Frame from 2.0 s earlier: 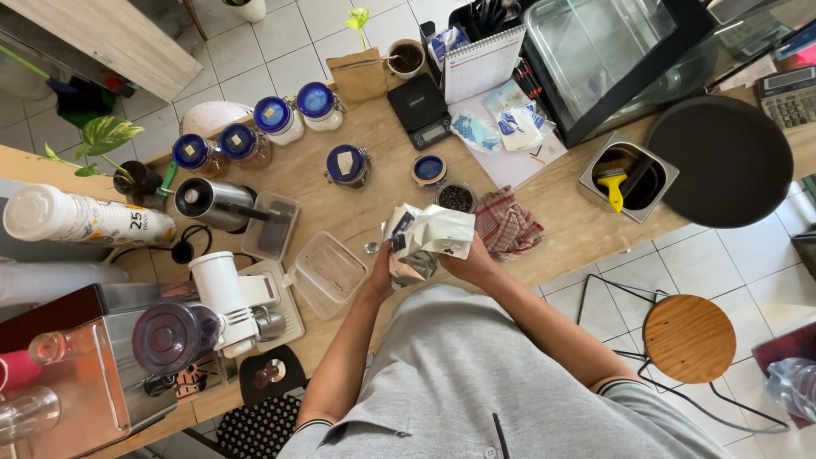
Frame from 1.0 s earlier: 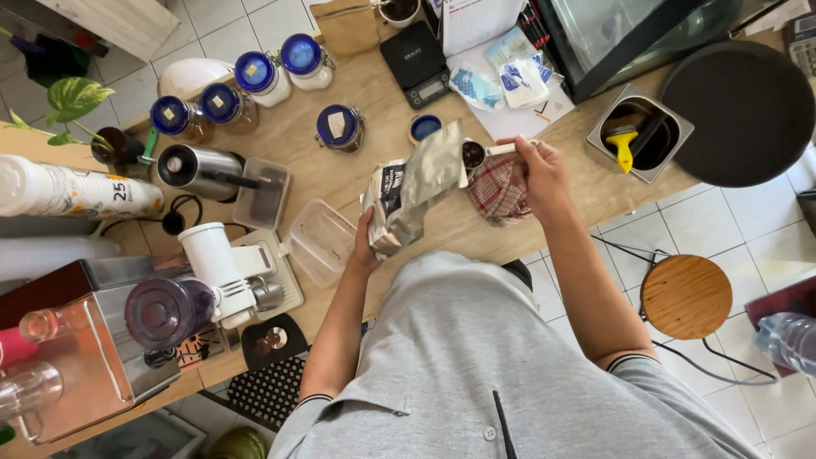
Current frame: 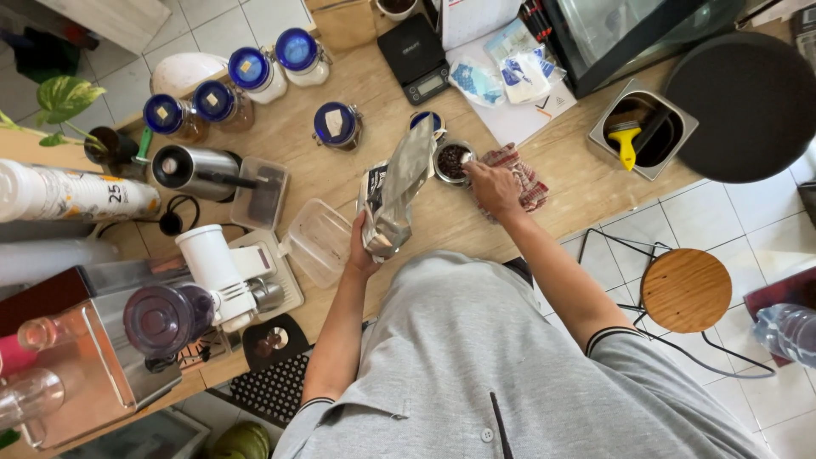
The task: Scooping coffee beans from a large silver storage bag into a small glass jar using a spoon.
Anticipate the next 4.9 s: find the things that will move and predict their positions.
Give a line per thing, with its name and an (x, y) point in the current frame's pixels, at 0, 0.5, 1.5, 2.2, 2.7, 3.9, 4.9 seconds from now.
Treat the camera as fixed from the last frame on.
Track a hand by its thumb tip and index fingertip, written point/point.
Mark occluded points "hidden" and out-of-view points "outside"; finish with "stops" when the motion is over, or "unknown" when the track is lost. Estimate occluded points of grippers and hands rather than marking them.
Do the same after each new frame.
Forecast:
silver coffee bean bag: (395, 191) (399, 192) (404, 194) (403, 192) (376, 184) (409, 208) (431, 199)
left hand: (357, 211)/(387, 213) (359, 212)/(389, 215) (363, 207)/(391, 220) (363, 208)/(392, 217) (352, 205)/(382, 209) (363, 197)/(384, 213) (385, 197)/(408, 205)
right hand: (468, 170)/(463, 167) (462, 164)/(458, 163) (461, 171)/(460, 169) (464, 173)/(461, 170) (475, 170)/(467, 161) (448, 213)/(473, 216) (436, 209)/(444, 208)

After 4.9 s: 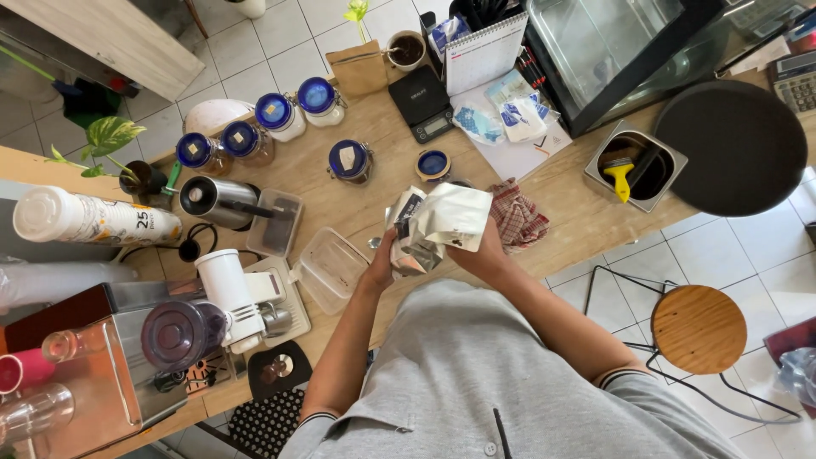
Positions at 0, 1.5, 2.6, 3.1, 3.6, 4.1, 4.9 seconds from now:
silver coffee bean bag: (436, 226) (399, 209) (411, 216) (430, 232) (426, 242) (433, 215) (404, 214)
metal coffee scoop: hidden (494, 165) (466, 184) hidden hidden hidden (498, 175)
left hand: (392, 223)/(414, 231) (356, 231)/(385, 226) (369, 229)/(400, 228) (381, 227)/(409, 232) (387, 229)/(397, 227) (379, 223)/(404, 225) (366, 237)/(396, 238)
right hand: (438, 231)/(446, 231) (530, 155)/(515, 157) (493, 189)/(480, 188) (456, 233)/(452, 235) (442, 246)/(435, 244) (474, 190)/(476, 204) (526, 164)/(516, 168)

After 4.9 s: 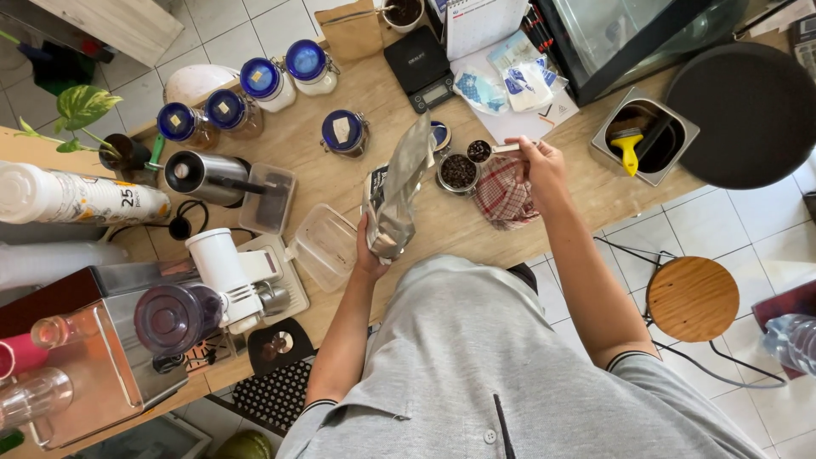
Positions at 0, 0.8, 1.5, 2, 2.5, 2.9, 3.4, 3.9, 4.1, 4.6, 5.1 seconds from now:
silver coffee bean bag: (398, 191) (406, 189) (400, 190) (398, 195) (407, 201) (429, 208) (426, 221) (434, 195) (415, 191) (387, 191) (404, 199)
metal coffee scoop: (496, 149) (469, 179) (465, 183) (468, 183) (471, 168) hidden hidden hidden (487, 156) (491, 153) (472, 179)
left hand: (360, 215)/(390, 215) (364, 206)/(395, 215) (362, 200)/(399, 209) (364, 204)/(400, 213) (368, 209)/(403, 212) (379, 217)/(408, 221) (384, 208)/(405, 210) (377, 206)/(403, 205) (367, 207)/(396, 205) (356, 213)/(387, 210) (370, 208)/(402, 219)
right hand: (525, 137)/(515, 142) (471, 190)/(466, 185) (469, 199)/(462, 198) (477, 205)/(466, 200) (494, 174)/(485, 171) (469, 210)/(478, 211) (442, 227)/(440, 222) (480, 167)/(480, 186) (504, 143)/(491, 150) (511, 142)/(500, 147) (477, 196)/(472, 185)

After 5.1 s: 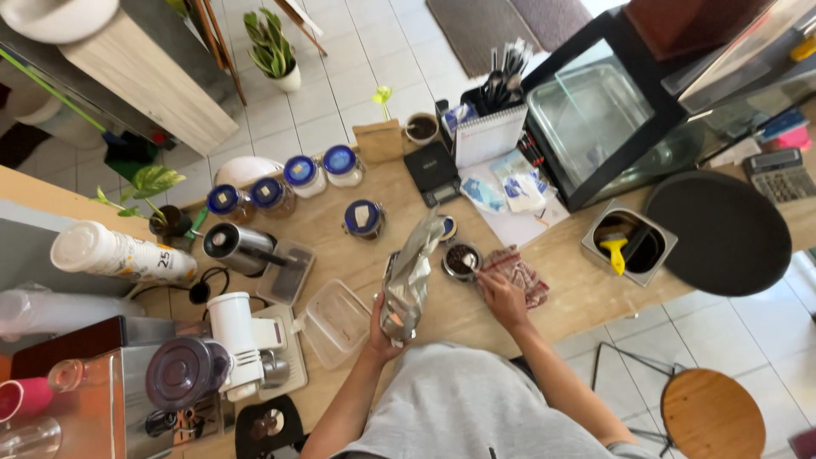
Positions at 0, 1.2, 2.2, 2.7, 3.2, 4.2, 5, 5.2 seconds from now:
silver coffee bean bag: (411, 280) (486, 326) (517, 290) (510, 286) (503, 299) (439, 354) (423, 343) (432, 322)
metal coffee scoop: (474, 266) (566, 334) (614, 288) (605, 258) hidden hidden hidden hidden
left hand: (379, 286)/(407, 299) (441, 323)/(471, 335) (473, 297)/(498, 298) (477, 303)/(502, 299) (464, 310)/(486, 310) (406, 337)/(429, 344) (371, 335)/(400, 337) (377, 326)/(403, 329)
right hand: (479, 283)/(474, 272) (596, 339)/(572, 333) (637, 289)/(616, 290) (651, 279)/(617, 267) (569, 298)/(579, 299) (463, 367)/(472, 370) (454, 348)/(459, 347) (477, 311)/(472, 324)

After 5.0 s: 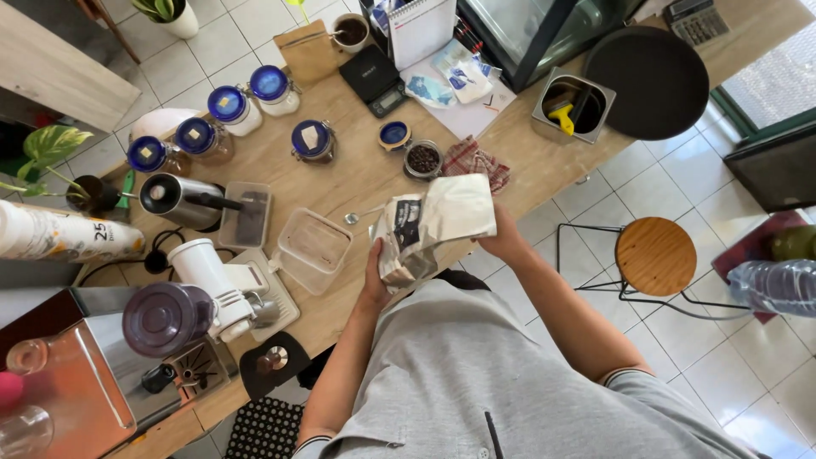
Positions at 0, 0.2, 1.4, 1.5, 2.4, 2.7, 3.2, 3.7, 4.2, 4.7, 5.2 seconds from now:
silver coffee bean bag: (431, 228) (435, 211) (381, 186) (381, 191) (386, 184) (386, 180) (382, 180) (371, 168) (403, 175) (414, 185) (413, 182)
metal coffee scoop: hidden hidden (451, 133) (443, 137) (427, 133) (425, 139) (430, 136) (430, 132) (439, 110) hidden hidden
left hand: (378, 230)/(406, 230) (380, 223)/(406, 226) (367, 215)/(395, 216) (364, 218)/(392, 217) (367, 208)/(394, 200) (362, 204)/(389, 195) (360, 199)/(388, 195) (349, 188)/(379, 188) (373, 194)/(399, 192) (375, 197)/(398, 196) (384, 186)/(401, 187)
right hand: (464, 224)/(469, 221) (483, 176)/(479, 192) (459, 127)/(452, 127) (449, 135)/(445, 133) (434, 138)/(427, 138) (435, 144)/(428, 144) (433, 136)/(430, 139) (448, 138)/(435, 137) (457, 105)/(449, 115) (448, 146)/(459, 142) (428, 170)/(436, 172)

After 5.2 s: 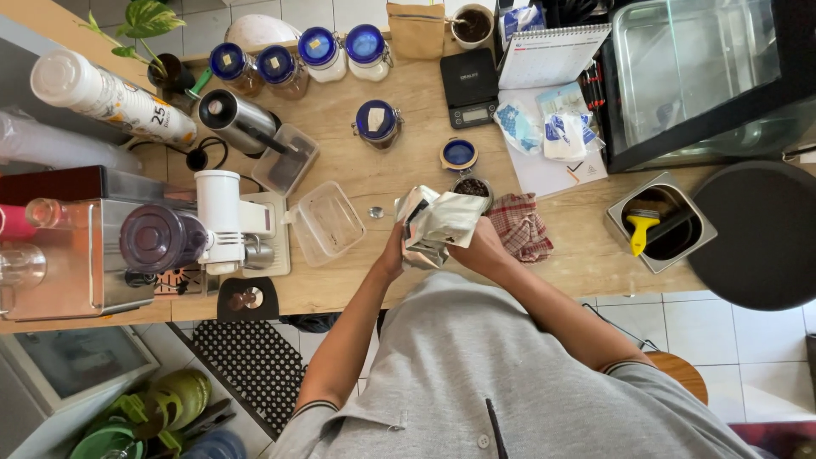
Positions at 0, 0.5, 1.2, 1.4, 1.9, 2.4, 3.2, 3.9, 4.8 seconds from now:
silver coffee bean bag: (437, 224) (447, 200) (398, 201) (403, 200) (416, 210) (421, 210) (417, 210) (412, 206) (437, 220)
metal coffee scoop: hidden hidden (502, 181) (485, 183) (478, 188) (482, 191) (482, 195) (483, 186) hidden
left hand: (406, 217)/(426, 221) (389, 206)/(412, 205) (366, 217)/(395, 219) (370, 222)/(398, 222) (379, 222)/(409, 223) (384, 225)/(413, 226) (382, 221)/(413, 227) (380, 219)/(410, 225) (394, 222)/(419, 227)
right hand: (448, 235)/(454, 241) (488, 182)/(485, 192) (523, 175)/(511, 173) (492, 195)/(481, 189) (485, 201)/(477, 200) (487, 195)/(481, 193) (484, 197)/(483, 197) (495, 198)/(486, 193) (470, 218)/(479, 218)

